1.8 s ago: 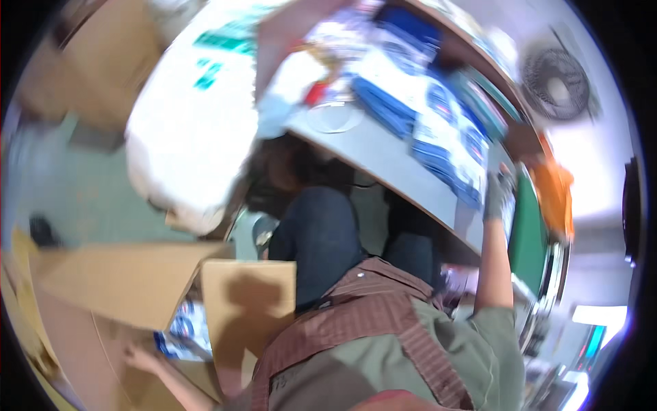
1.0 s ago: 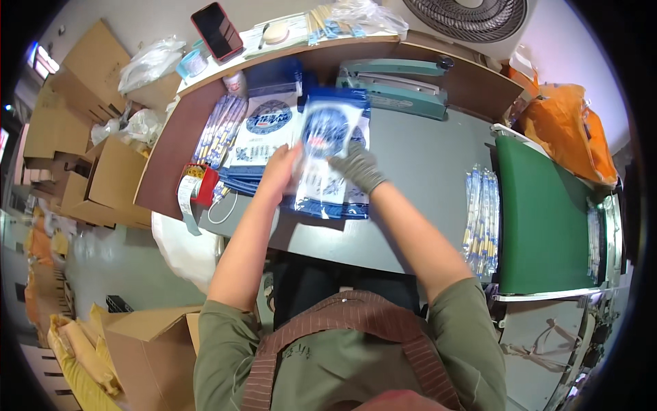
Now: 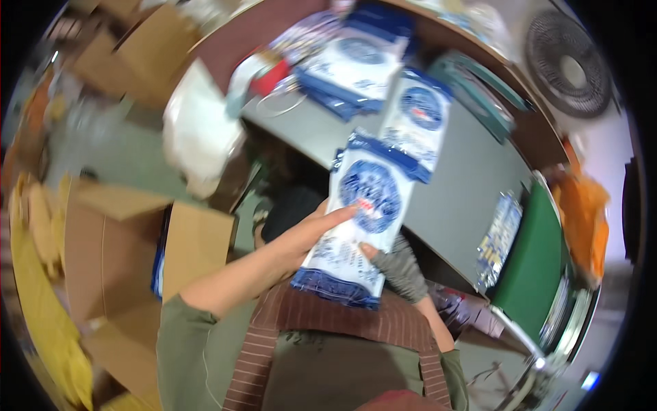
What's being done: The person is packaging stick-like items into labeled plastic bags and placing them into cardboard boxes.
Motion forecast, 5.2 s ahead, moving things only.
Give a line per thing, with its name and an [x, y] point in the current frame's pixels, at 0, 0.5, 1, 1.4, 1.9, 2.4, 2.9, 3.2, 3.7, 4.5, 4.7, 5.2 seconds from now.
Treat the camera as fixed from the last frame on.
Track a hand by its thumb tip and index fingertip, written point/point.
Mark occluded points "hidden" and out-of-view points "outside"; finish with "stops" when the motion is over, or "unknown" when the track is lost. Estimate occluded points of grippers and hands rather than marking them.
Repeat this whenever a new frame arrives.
stack of filled blue-and-white bags: [357, 218] [137, 255] [172, 279] [167, 285] hidden hidden hidden hidden hidden hidden hidden hidden
bundle of wrapped chopsticks: [499, 238] [499, 238] [497, 234] [495, 232] [493, 229] [482, 223] [548, 198] [539, 209] [451, 230] [440, 210] [459, 225] [492, 265]
blue-and-white printed plastic bag: [354, 62] [354, 62] [354, 62] [354, 62] [354, 62] [354, 62] [354, 62] [354, 62] [354, 62] [363, 77] [352, 68] [428, 176]
left hand: [357, 209]/[365, 205] [120, 263]/[127, 252] [178, 211]/[183, 203] [156, 238]/[159, 233] [304, 193]/[302, 160] [472, 208]/[472, 177] [476, 197]/[493, 152] [464, 219]/[480, 201] [403, 222]/[407, 208] [335, 73]/[330, 75] [336, 69]/[334, 65] [416, 215]/[428, 202]
right hand: [367, 248]/[367, 226] [316, 143]/[334, 109] [348, 141]/[363, 111] [436, 166]/[449, 141] [480, 255]/[494, 261] [468, 231]/[478, 222] [488, 183]/[505, 172] [496, 193]/[533, 180] [448, 201]/[438, 202] [436, 187]/[429, 186] [433, 186]/[424, 185] [454, 216]/[445, 206]

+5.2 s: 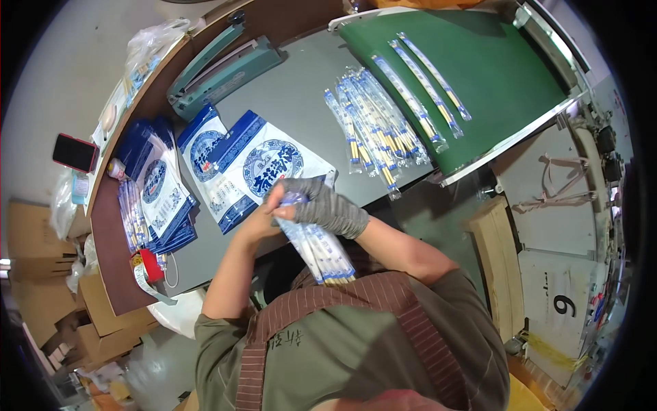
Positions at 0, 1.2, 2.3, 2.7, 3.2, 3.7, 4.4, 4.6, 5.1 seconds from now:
bundle of wrapped chopsticks: [313, 241] [318, 246] [207, 159] [230, 147] hidden hidden hidden hidden hidden
blue-and-white printed plastic bag: [275, 170] [268, 146] [228, 141] [243, 129] [219, 120] [153, 111] [213, 171] stops
bundle of wrapped chopsticks: [378, 121] [378, 121] [378, 121] [378, 121] [378, 121] [378, 121] [361, 122] [356, 123] [331, 145]
left hand: [295, 215]/[295, 187] [273, 200]/[271, 194] [176, 118]/[176, 111] [172, 122]/[167, 119] [157, 137]/[142, 137] [102, 141]/[95, 137] [285, 146]/[281, 134] [314, 106]/[304, 114] [318, 119]/[291, 115]
right hand: [276, 216]/[270, 212] [277, 208]/[280, 200] [215, 116]/[213, 78] [196, 105]/[183, 64] [192, 62]/[216, 58] [155, 61]/[162, 57] [363, 100]/[390, 80] [359, 98]/[379, 90] [345, 109]/[364, 94]

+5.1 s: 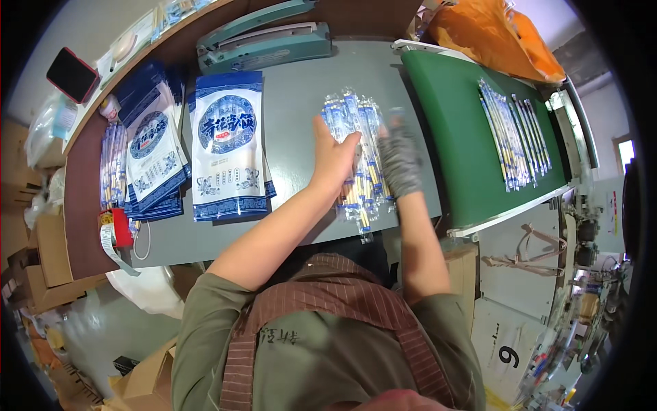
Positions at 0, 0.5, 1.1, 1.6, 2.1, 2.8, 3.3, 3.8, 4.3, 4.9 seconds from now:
bundle of wrapped chopsticks: [356, 159] [355, 81] [323, 245] [304, 249] [312, 247] [337, 260] [328, 264] [327, 237] [341, 237] hidden
blue-and-white printed plastic bag: [153, 144] [153, 144] [153, 144] [155, 145] [157, 145] [295, 152] [309, 157] [337, 150] [311, 158] [322, 126]
left hand: [358, 132]/[328, 115] [377, 177]/[289, 60] [333, 277]/[345, 257] [159, 195]/[156, 190] [159, 183]/[156, 179] [329, 220]/[334, 189] [318, 234]/[324, 227] [309, 223]/[316, 196] [289, 209]/[286, 198] [234, 42]/[281, 7]
right hand: [383, 130]/[402, 121] [317, 129]/[347, 69] [297, 218]/[288, 185] [275, 209]/[274, 206] [293, 202]/[290, 200] [327, 218]/[319, 210] [315, 241]/[321, 216] [337, 212]/[349, 179] [361, 199]/[369, 167] [413, 46]/[399, 32]

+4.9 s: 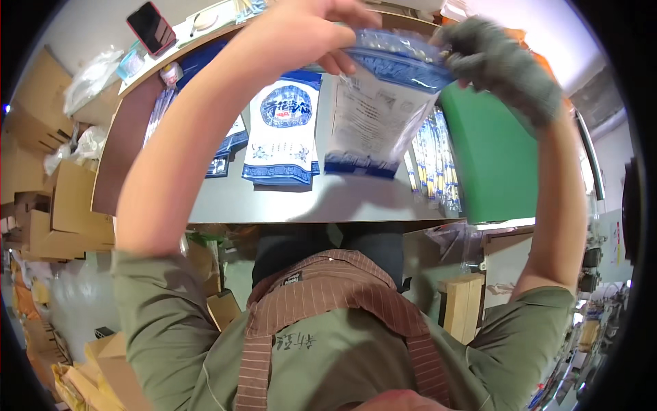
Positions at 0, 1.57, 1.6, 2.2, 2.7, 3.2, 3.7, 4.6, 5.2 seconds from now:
blue-and-white printed plastic bag: [378, 108] [343, 132] stops
bundle of wrapped chopsticks: [434, 159] [408, 150] [416, 151] [436, 154] [341, 234] [329, 227] [354, 235] [400, 243] [371, 240]
blue-and-white printed plastic bag: [214, 113] [214, 113] [214, 113] [214, 113] [214, 113] [199, 120] [200, 119] [326, 163] [311, 171]
left hand: [345, 31]/[372, 20] [407, 123]/[414, 132] [404, 118]/[406, 120] [392, 206]/[399, 189] [237, 187]/[237, 165] [218, 155]/[219, 148] [217, 136]/[212, 139] [359, 212]/[361, 201] [341, 198]/[339, 187]
right hand: [444, 58]/[436, 50] [409, 135]/[411, 136] [403, 126]/[406, 126] [390, 149]/[430, 107] [352, 186]/[350, 192] [343, 178]/[346, 185] [368, 185]/[368, 192] [390, 196]/[379, 201] [363, 191]/[359, 196]

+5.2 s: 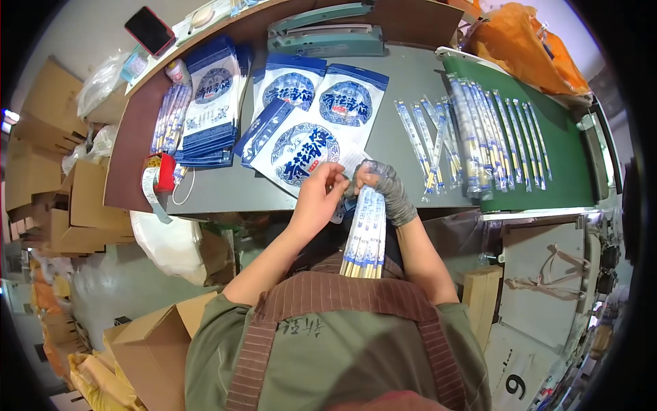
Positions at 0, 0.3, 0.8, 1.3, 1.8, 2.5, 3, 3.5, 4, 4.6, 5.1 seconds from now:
blue-and-white printed plastic bag: [347, 111] [347, 111] [347, 111] [347, 111] [347, 111] [347, 111] [335, 169] [297, 161] [231, 328] [229, 375] [255, 368]
bundle of wrapped chopsticks: [366, 228] [367, 229] [372, 227] [342, 250] [361, 263] hidden hidden hidden hidden hidden hidden
blue-and-white printed plastic bag: [306, 156] [302, 159] [312, 137] [268, 174] [303, 194] [381, 54] [353, 101] [355, 172] [182, 284] [216, 378] [244, 370]
left hand: [343, 183]/[340, 171] [347, 193]/[343, 193] [353, 190]/[351, 183] [321, 206]/[323, 199] [343, 258]/[360, 250] [357, 23]/outside [314, 152]/[309, 146] [333, 235]/[330, 230] [164, 323]/[175, 292] [220, 378]/[224, 373] [254, 371]/[249, 382]
right hand: [363, 175]/[360, 181] [366, 176]/[363, 182] [375, 195]/[378, 167] [328, 207]/[333, 187] [373, 231]/[379, 212] outside [376, 161]/[369, 142] [384, 134]/[336, 143] [168, 297]/[169, 279] [140, 264]/[135, 238] [200, 208]/[198, 181]

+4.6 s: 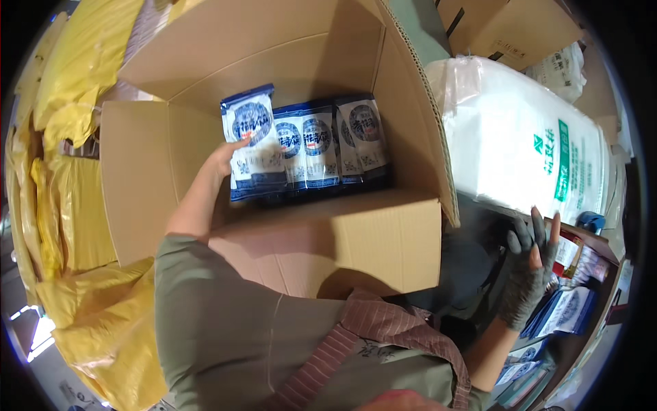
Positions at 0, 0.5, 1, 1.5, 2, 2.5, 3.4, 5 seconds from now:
blue-and-white printed plastic bag: [254, 141] [256, 151] [283, 150] hidden hidden hidden hidden hidden
blue-and-white printed plastic bag: [565, 310] [565, 310] [565, 310] [565, 310] [565, 310] [565, 310] [565, 310] [514, 371]
left hand: [250, 138]/[256, 138] [253, 159]/[235, 149] [262, 98]/[255, 96] outside/[469, 402] [460, 410]/[486, 397] outside [528, 346]/[532, 339] [482, 394]/[483, 390]
right hand: [538, 248]/[555, 215] [515, 304]/[531, 285] [415, 407]/[418, 408] outside outside outside [468, 408]/[469, 401] outside

